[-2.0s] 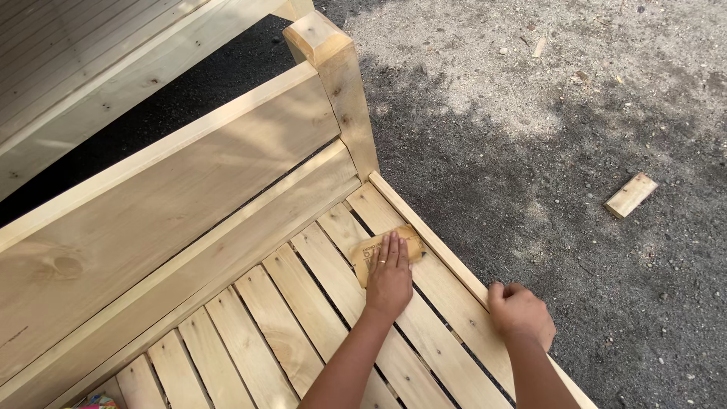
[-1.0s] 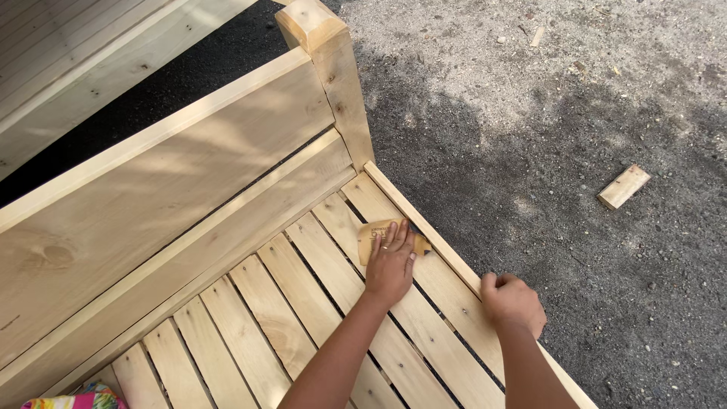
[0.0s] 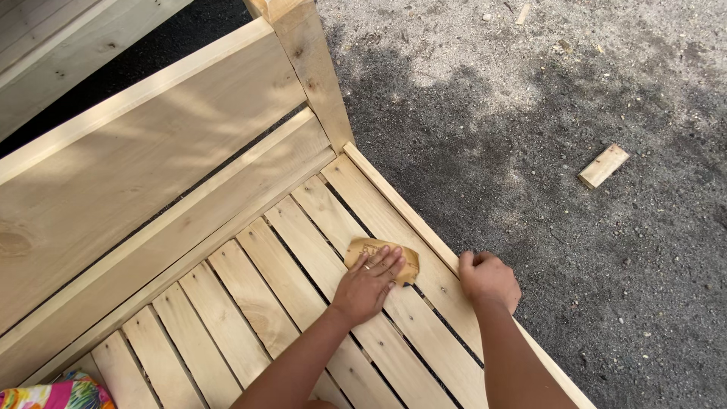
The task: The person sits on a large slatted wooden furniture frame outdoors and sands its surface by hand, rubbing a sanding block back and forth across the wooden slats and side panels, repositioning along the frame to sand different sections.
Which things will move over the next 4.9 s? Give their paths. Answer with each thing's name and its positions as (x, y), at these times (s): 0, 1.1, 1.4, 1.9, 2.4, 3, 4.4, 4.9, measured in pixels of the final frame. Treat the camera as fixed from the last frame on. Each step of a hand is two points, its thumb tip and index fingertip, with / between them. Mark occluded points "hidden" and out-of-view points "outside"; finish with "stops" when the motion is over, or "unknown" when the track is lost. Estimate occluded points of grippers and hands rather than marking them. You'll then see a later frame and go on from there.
sandpaper sheet with tan back and dark grey grit: (383, 260) (370, 230) (427, 284) (393, 250) (432, 287) (446, 283) (455, 261) (395, 199)
left hand: (391, 283)/(404, 258) (388, 248)/(389, 223) (435, 307)/(448, 281) (412, 264)/(412, 234) (348, 266)/(317, 246) (359, 267)/(335, 247) (356, 261)/(327, 246) (355, 263)/(327, 247)
right hand: (472, 256)/(475, 263) (471, 256)/(471, 266) (471, 254)/(473, 264) (472, 256)/(473, 265) (479, 254)/(482, 261) (423, 305)/(425, 271) (424, 288)/(432, 253) (371, 231)/(381, 194)

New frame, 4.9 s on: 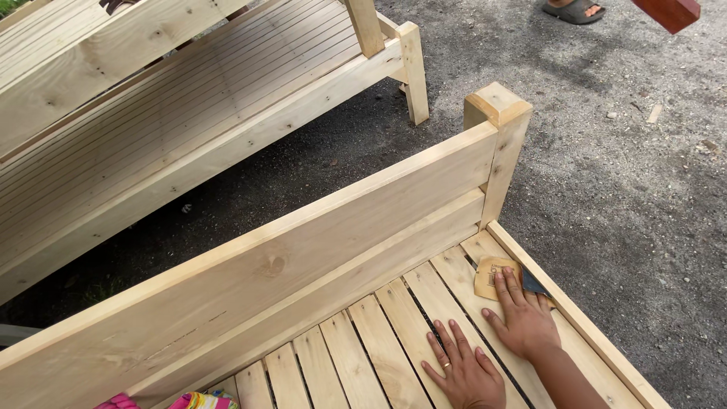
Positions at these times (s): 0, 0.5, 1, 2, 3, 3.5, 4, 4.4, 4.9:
sandpaper sheet with tan back and dark grey grit: (511, 282) (548, 346) (529, 324) (559, 350) (493, 278) outside (510, 301) outside (558, 320)
left hand: (473, 343)/(448, 320) (470, 345)/(445, 319) (468, 346)/(449, 318) (471, 344)/(454, 316) (468, 353)/(450, 321) (469, 349)/(451, 317) (469, 351)/(450, 319) (472, 349)/(453, 317) (486, 351)/(465, 319)
right hand: (488, 312)/(501, 275) (511, 381)/(522, 332) (499, 351)/(507, 311) (511, 358)/(527, 318) (460, 304)/(477, 266) outside (479, 327)/(494, 283) outside (520, 336)/(538, 297)

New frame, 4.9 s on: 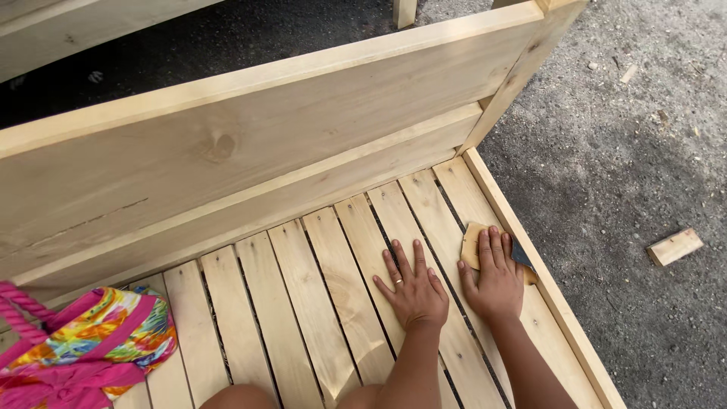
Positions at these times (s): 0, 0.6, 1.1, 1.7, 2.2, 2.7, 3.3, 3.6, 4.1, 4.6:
sandpaper sheet with tan back and dark grey grit: (495, 252) (470, 195) (136, 283) outside outside outside outside outside outside outside
left hand: (429, 272)/(415, 242) (267, 292)/(264, 281) outside outside outside outside outside outside outside outside
right hand: (462, 262)/(486, 230) (443, 185)/(457, 176) (124, 302)/(152, 283) outside outside outside outside outside outside outside

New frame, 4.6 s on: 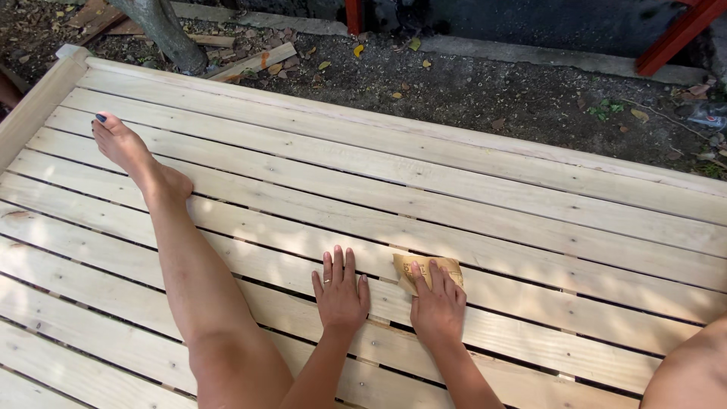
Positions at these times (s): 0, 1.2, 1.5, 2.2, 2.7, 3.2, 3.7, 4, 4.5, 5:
sandpaper sheet with tan back and dark grey grit: (428, 274) (456, 259) (452, 261) (471, 266) (523, 264) (555, 270) (553, 267) (550, 267) (549, 265) (555, 267)
left hand: (363, 278)/(347, 251) (292, 207)/(256, 198) (416, 238)/(407, 204) (433, 244)/(442, 213) (456, 235)/(456, 202) (439, 160)/(402, 143) (459, 181)/(473, 166) (476, 193)/(485, 171) (518, 225)/(530, 200) (511, 240)/(516, 214)
right hand: (421, 295)/(418, 260) (468, 263)/(477, 244) (465, 265)/(473, 247) (483, 273)/(482, 263) (527, 273)/(530, 260) (550, 283)/(558, 273) (548, 280)/(551, 272) (547, 280)/(550, 272) (545, 278)/(548, 270) (554, 278)/(549, 275)

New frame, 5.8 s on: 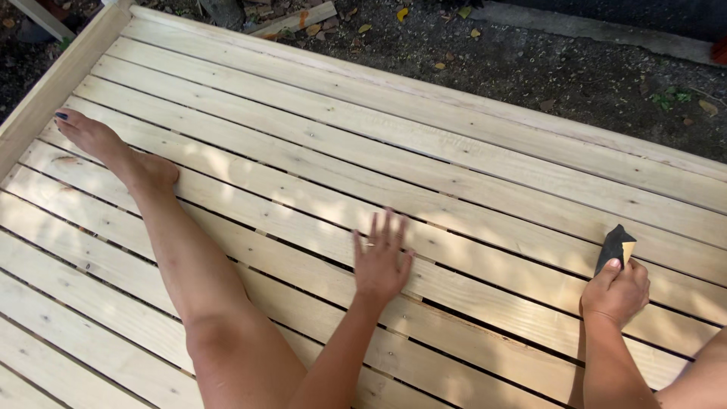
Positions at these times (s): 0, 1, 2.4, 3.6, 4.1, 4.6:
sandpaper sheet with tan back and dark grey grit: (615, 250) (368, 240) (375, 214) (506, 245) (472, 194) (502, 160)
left hand: (404, 257)/(394, 228) (300, 218)/(291, 201) (334, 226)/(322, 204) (401, 205)/(388, 179) (405, 205)/(397, 179) (404, 205)/(397, 178)
right hand: (612, 259)/(614, 260) (351, 266)/(350, 235) (356, 240)/(361, 207) (469, 264)/(473, 229) (444, 251)/(461, 216) (469, 177)/(499, 150)

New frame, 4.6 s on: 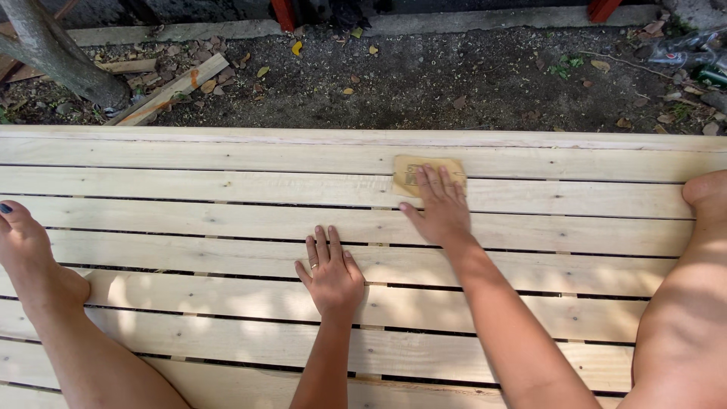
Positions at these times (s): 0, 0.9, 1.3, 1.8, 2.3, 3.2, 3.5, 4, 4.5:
sandpaper sheet with tan back and dark grey grit: (429, 177) (598, 176) (448, 197) (428, 235) (541, 230) outside outside outside outside
left hand: (345, 254)/(330, 228) (342, 255)/(327, 229) (340, 254)/(326, 228) (339, 252)/(324, 226) (337, 251)/(323, 225) (660, 162)/(623, 100) outside outside (687, 188)/(666, 188)
right hand: (403, 203)/(424, 167) (543, 176)/(572, 152) (435, 227)/(437, 195) (406, 273)/(421, 233) (509, 246)/(529, 223) outside outside outside outside

